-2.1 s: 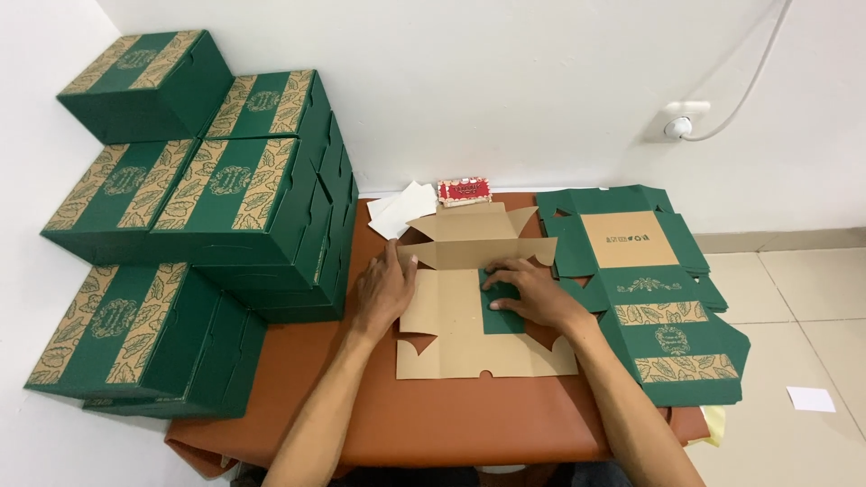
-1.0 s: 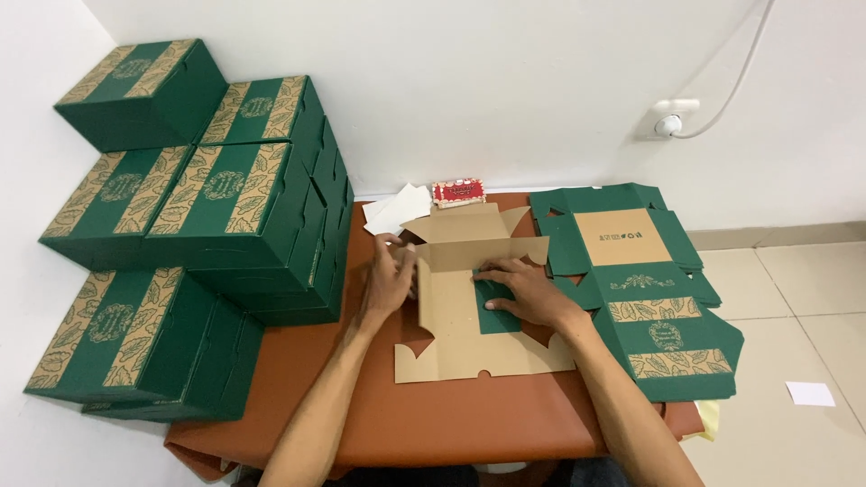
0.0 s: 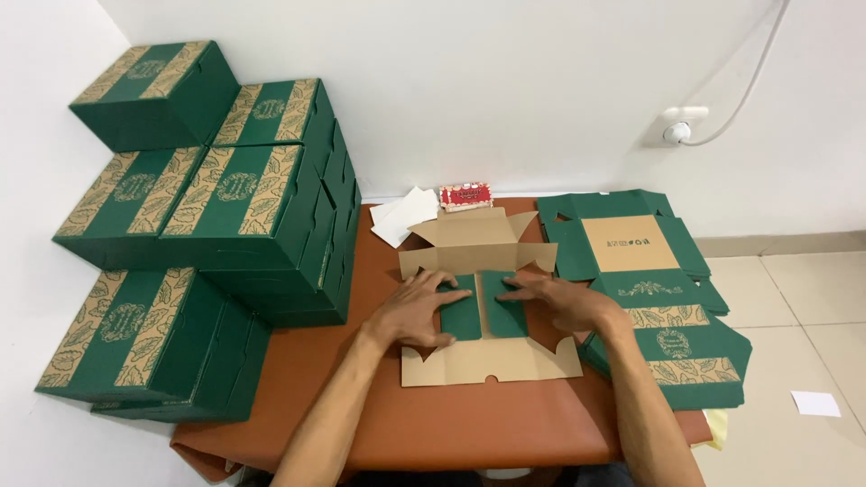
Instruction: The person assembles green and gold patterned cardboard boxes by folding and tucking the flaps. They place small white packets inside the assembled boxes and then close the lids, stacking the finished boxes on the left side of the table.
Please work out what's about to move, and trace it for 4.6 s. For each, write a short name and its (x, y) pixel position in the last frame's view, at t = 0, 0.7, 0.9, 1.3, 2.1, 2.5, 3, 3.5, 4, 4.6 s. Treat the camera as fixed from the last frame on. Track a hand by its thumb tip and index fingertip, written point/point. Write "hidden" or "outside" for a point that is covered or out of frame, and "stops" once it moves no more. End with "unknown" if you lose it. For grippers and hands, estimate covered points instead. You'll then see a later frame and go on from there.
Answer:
left hand: (453, 343)/(470, 297) (429, 347)/(428, 298) (421, 367)/(422, 314) (418, 376)/(414, 363) (430, 371)/(437, 354) (431, 370)/(430, 348) (426, 365)/(430, 346) (463, 405)/(479, 361) (438, 389)/(455, 364) (416, 340)/(410, 337)
right hand: (560, 313)/(498, 302) (547, 333)/(520, 270) (531, 338)/(512, 265) (545, 305)/(535, 301) (551, 319)/(545, 315) (539, 339)/(524, 317) (517, 381)/(489, 345) (514, 381)/(495, 345) (538, 387)/(514, 361) (545, 312)/(544, 303)

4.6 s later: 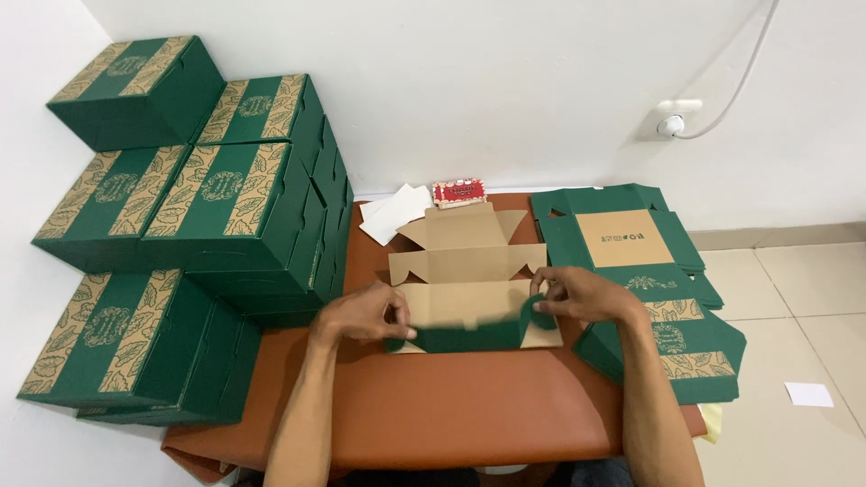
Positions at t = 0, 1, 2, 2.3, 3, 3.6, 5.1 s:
green and brown cardboard box blank: (468, 287) (468, 282) (511, 287) (515, 276) (520, 256) (517, 263) (512, 262)
left hand: (409, 339)/(403, 336) (476, 330)/(479, 298) (464, 345)/(500, 324) (438, 313)/(449, 313) (457, 331)/(441, 306) (451, 288)/(431, 293) (453, 292)/(451, 290)
right hand: (538, 308)/(536, 299) (498, 324)/(505, 287) (576, 246)/(570, 237) (591, 226)/(600, 204) (505, 277)/(504, 274) (496, 283)/(485, 285) (551, 319)/(516, 299)

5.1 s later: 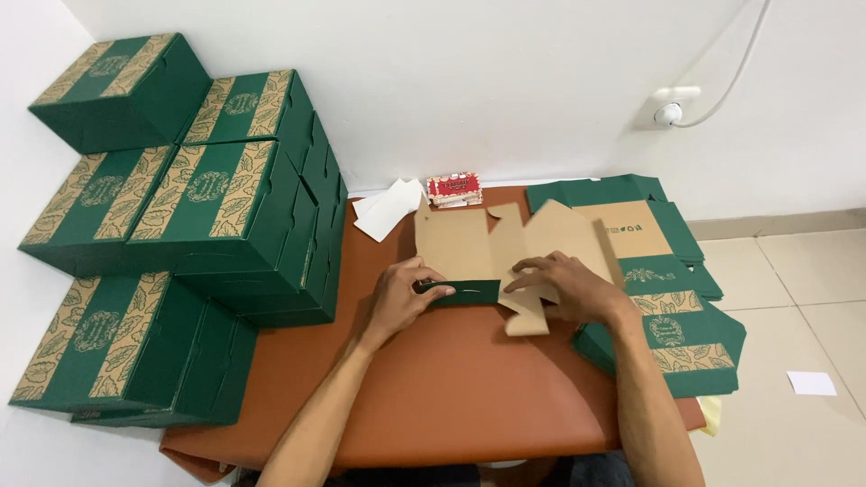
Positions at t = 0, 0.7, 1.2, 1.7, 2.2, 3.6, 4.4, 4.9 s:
green and brown cardboard box blank: (507, 257) (487, 250) (487, 250) (481, 250) (463, 281) (441, 294) stops
left hand: (448, 288)/(446, 287) (454, 299)/(453, 295) (457, 299)/(454, 296) (464, 304)/(456, 304) (425, 278)/(429, 283) (452, 308)/(453, 293) (472, 380)/(473, 312) (470, 381)/(474, 322)
right hand: (547, 314)/(512, 294) (483, 291)/(487, 288) (477, 302)/(489, 291) (470, 300)/(478, 294) (500, 294)/(509, 289) (507, 283)/(503, 275) (528, 305)/(502, 254) (511, 306)/(496, 253)

